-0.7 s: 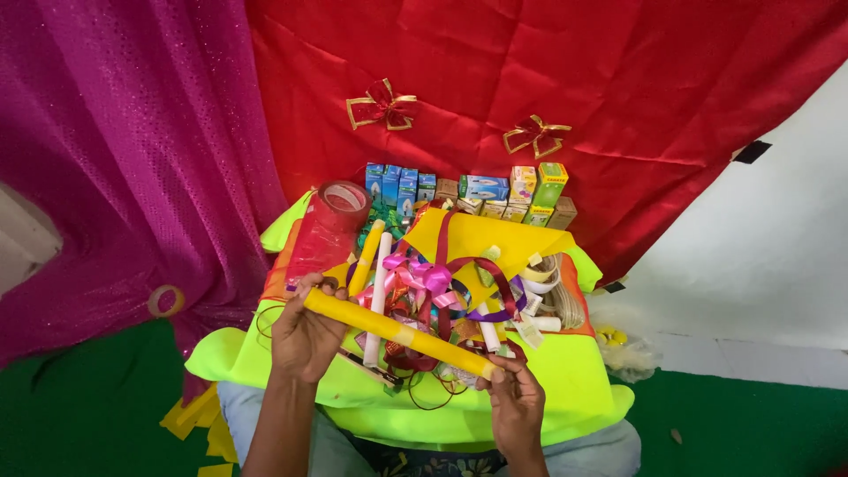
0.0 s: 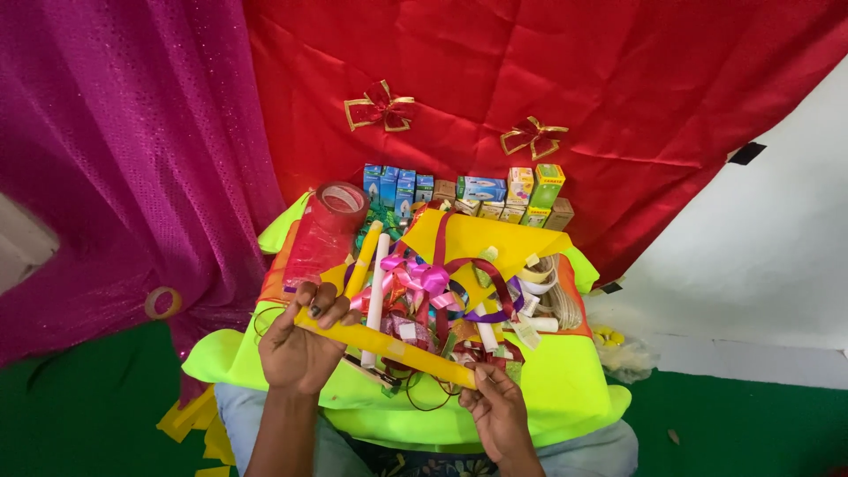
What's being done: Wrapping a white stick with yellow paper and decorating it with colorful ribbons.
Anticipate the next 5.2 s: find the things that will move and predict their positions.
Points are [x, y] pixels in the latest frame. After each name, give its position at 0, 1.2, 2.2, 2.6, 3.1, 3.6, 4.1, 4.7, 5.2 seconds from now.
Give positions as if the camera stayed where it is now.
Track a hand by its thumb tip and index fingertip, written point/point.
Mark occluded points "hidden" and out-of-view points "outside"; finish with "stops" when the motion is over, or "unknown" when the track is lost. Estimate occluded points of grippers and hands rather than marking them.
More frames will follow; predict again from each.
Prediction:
long yellow paper-wrapped stick: [387, 347] [314, 326] [333, 334] [350, 338] [345, 339] [317, 332] [329, 334] [404, 319] [351, 303]
curly magenta ribbon: [421, 276] [421, 276] [516, 272] [527, 288] [538, 294] [548, 297] [519, 304] [454, 338] [450, 325]
left hand: [298, 306]/[301, 306] [332, 339]/[329, 314] [345, 344]/[347, 318] [360, 348]/[364, 325] [358, 350]/[361, 328] [332, 343]/[332, 320] [352, 345]/[355, 324] [432, 331]/[434, 322] [388, 309]/[376, 310]
right hand: [480, 373]/[470, 367] [463, 354]/[456, 350] [536, 299]/[538, 287] [555, 307]/[554, 300] [568, 310]/[571, 298] [567, 316]/[566, 311] [535, 321]/[529, 320] [453, 363]/[455, 372] [478, 343]/[472, 334]

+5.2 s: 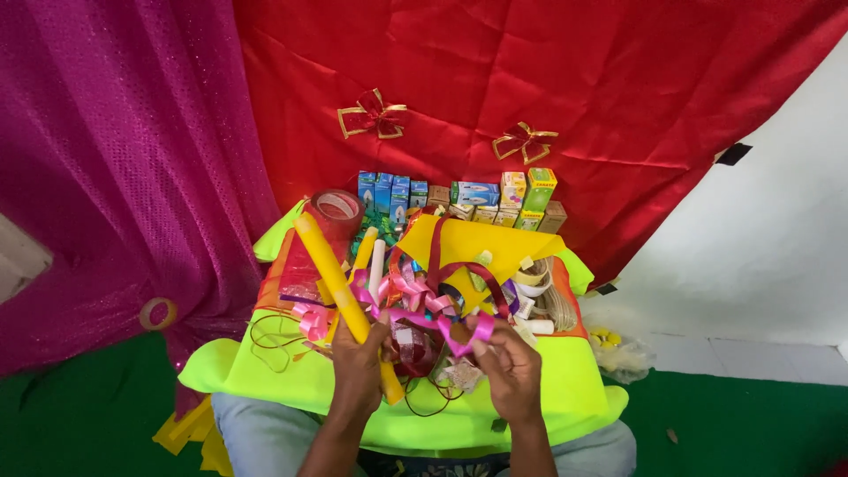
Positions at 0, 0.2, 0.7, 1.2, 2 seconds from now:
long yellow paper-wrapped stick: [350, 309] [342, 313] [339, 317] [340, 315] [379, 286]
curly magenta ribbon: [448, 329] [452, 326] [493, 338] [519, 330] [515, 311]
left hand: [386, 314]/[374, 316] [382, 319]/[367, 319] [379, 323]/[363, 314] [372, 323]/[362, 317] [400, 299]/[380, 285]
right hand: [476, 346]/[471, 337] [509, 335]/[508, 326] [544, 335]/[546, 324] [558, 326]/[569, 317] [510, 330]/[509, 315]

